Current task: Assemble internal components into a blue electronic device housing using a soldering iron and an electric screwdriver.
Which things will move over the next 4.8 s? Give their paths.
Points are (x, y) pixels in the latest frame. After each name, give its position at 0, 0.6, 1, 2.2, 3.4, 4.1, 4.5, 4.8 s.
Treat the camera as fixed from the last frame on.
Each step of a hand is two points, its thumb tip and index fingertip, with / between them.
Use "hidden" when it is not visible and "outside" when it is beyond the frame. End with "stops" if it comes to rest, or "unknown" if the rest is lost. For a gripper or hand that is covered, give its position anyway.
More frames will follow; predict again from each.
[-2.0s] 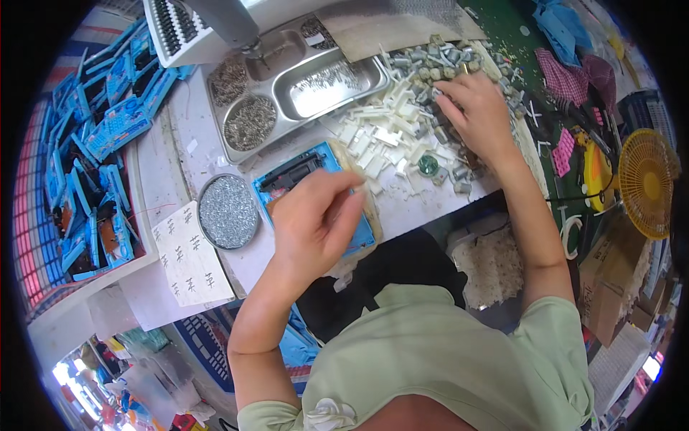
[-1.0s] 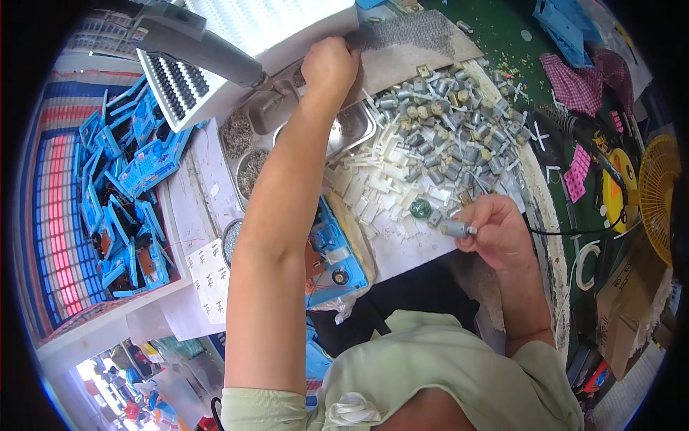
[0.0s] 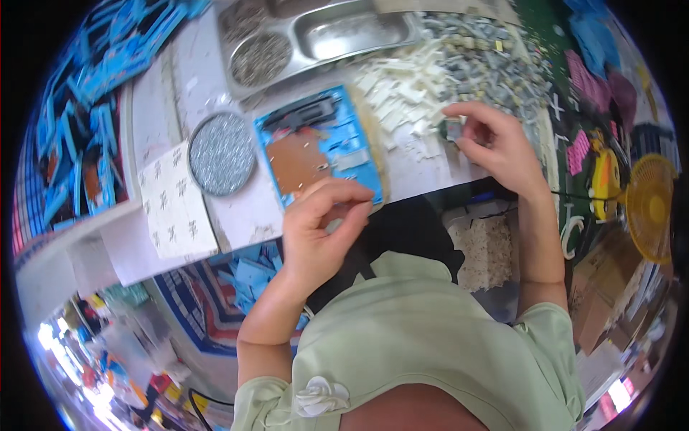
small silver DC motor: (453, 129) (377, 189) (373, 204) (420, 128) (343, 134) hidden hidden hidden
left hand: (364, 207)/(367, 193) (370, 214)/(354, 190) (361, 213)/(356, 203) (333, 148)/(331, 125) (310, 187)/(316, 169) (303, 182)/(303, 170) (273, 166)/(268, 156) (309, 152)/(304, 139)
right hand: (462, 146)/(448, 112) (384, 209)/(366, 171) (388, 211)/(365, 188) (417, 144)/(417, 118) (360, 132)/(346, 116) (321, 141)/(313, 131) (325, 133)/(317, 125) (323, 134)/(315, 127)

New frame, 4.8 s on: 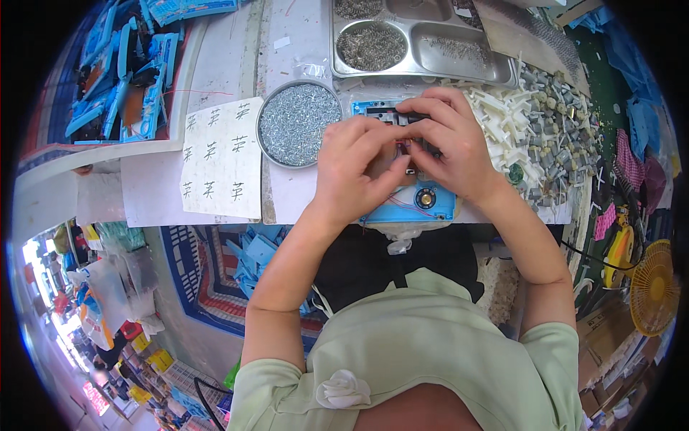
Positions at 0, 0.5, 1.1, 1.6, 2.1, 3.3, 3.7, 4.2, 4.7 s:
gray electric screwdriver: hidden hidden hidden hidden hidden outside (499, 3) hidden hidden
left hand: (398, 153)/(402, 140) (348, 147)/(345, 143) (328, 168)/(318, 152) (198, 226)/(205, 211) (146, 269)/(98, 267) (343, 162)/(339, 154) (375, 149)/(380, 131) (405, 154)/(412, 146) (406, 148)/(410, 139)

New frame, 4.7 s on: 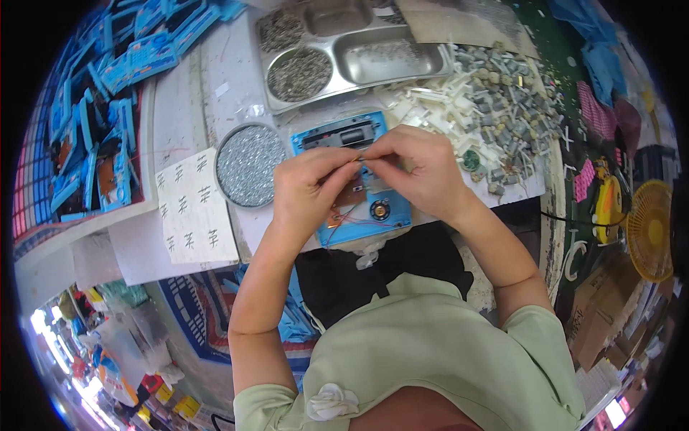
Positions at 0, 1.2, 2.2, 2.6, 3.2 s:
black-handled soldering iron: hidden (596, 224) (465, 205) (465, 205) (475, 200)
left hand: (352, 167)/(354, 156) (374, 170)/(371, 162) (371, 174)/(369, 166) (371, 172)/(370, 163) (363, 169)/(371, 158)
right hand: (374, 162)/(372, 154) (602, 221)/(602, 214) (448, 205)/(454, 189) (449, 207)/(456, 190) (459, 201)/(465, 186)

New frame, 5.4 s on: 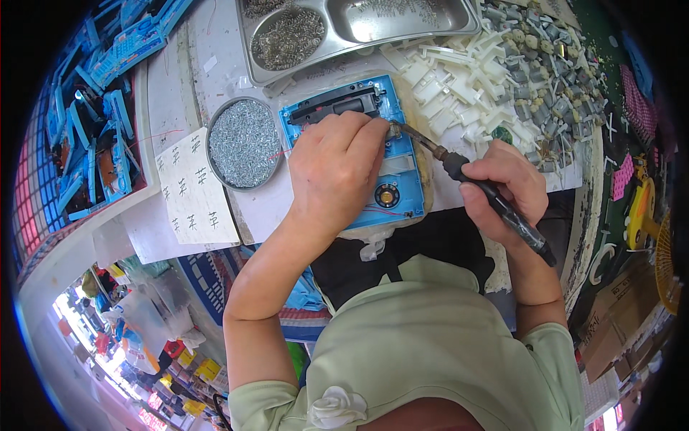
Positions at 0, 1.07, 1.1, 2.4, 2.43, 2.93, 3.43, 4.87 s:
black-handled soldering iron: (484, 189) (492, 201) (491, 201) (389, 104) (382, 95) (384, 113) (460, 185) (449, 184)
left hand: (373, 137)/(383, 125) (376, 139)/(384, 123) (377, 140)/(384, 123) (342, 123)/(341, 116) (343, 124)/(343, 117) (342, 126)/(341, 120) (343, 135)/(335, 133) (342, 129)/(333, 129)
right hand: (462, 185)/(470, 168) (470, 193)/(482, 182) (470, 193)/(482, 182) (353, 118)/(329, 58) (348, 113)/(321, 52) (353, 118)/(328, 72) (434, 182)/(440, 150) (426, 178)/(411, 164)

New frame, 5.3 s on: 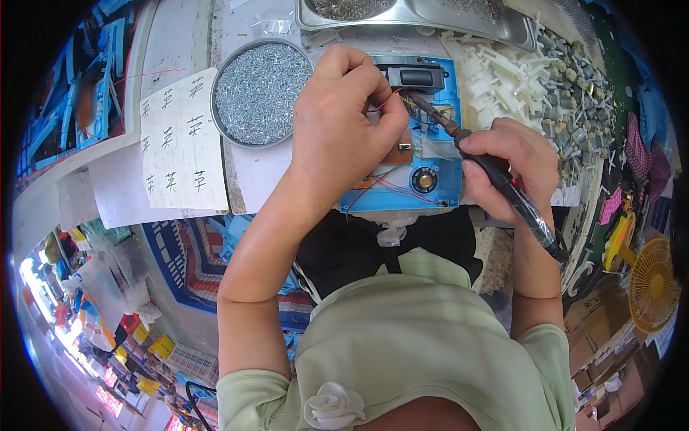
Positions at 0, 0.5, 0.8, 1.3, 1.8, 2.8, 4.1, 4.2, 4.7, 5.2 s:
black-handled soldering iron: (498, 176) (499, 172) (502, 176) (526, 190) (554, 181) (532, 218) (540, 224) (539, 223) (531, 224) (530, 223)
left hand: (390, 95)/(381, 96) (388, 94)/(382, 88) (386, 94)/(380, 90) (390, 98)/(381, 94) (428, 145)/(434, 139) (411, 166)/(416, 158) (407, 168)/(423, 160) (407, 168)/(424, 160) (399, 177)/(423, 164) (398, 179)/(424, 164)
right hand: (468, 160)/(466, 141) (468, 158)/(468, 139) (472, 162)/(474, 145) (503, 182)/(512, 160) (525, 183)/(546, 155) (499, 210)/(502, 197) (516, 218)/(518, 203) (514, 219)/(517, 204) (497, 216)/(500, 202) (494, 214)/(498, 199)

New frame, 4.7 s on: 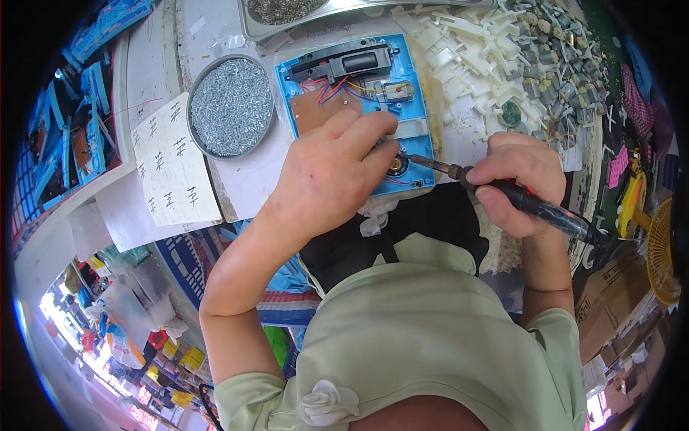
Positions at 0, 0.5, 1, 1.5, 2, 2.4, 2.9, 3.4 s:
black-handled soldering iron: (517, 195) (514, 193) (576, 202) (665, 218) hidden hidden hidden hidden
left hand: (372, 165)/(392, 148) (371, 168)/(392, 147) (368, 168)/(390, 148) (367, 162)/(387, 145) (353, 159)/(376, 136) (358, 164)/(377, 141) (366, 125)/(379, 102) (380, 115)/(389, 98)
right hand: (476, 191)/(476, 175) (473, 189)/(474, 172) (579, 206)/(578, 183) (671, 200)/(670, 198) (561, 142)/(562, 124) (397, 175)/(413, 164) (403, 91)/(427, 88) (417, 96)/(425, 85)

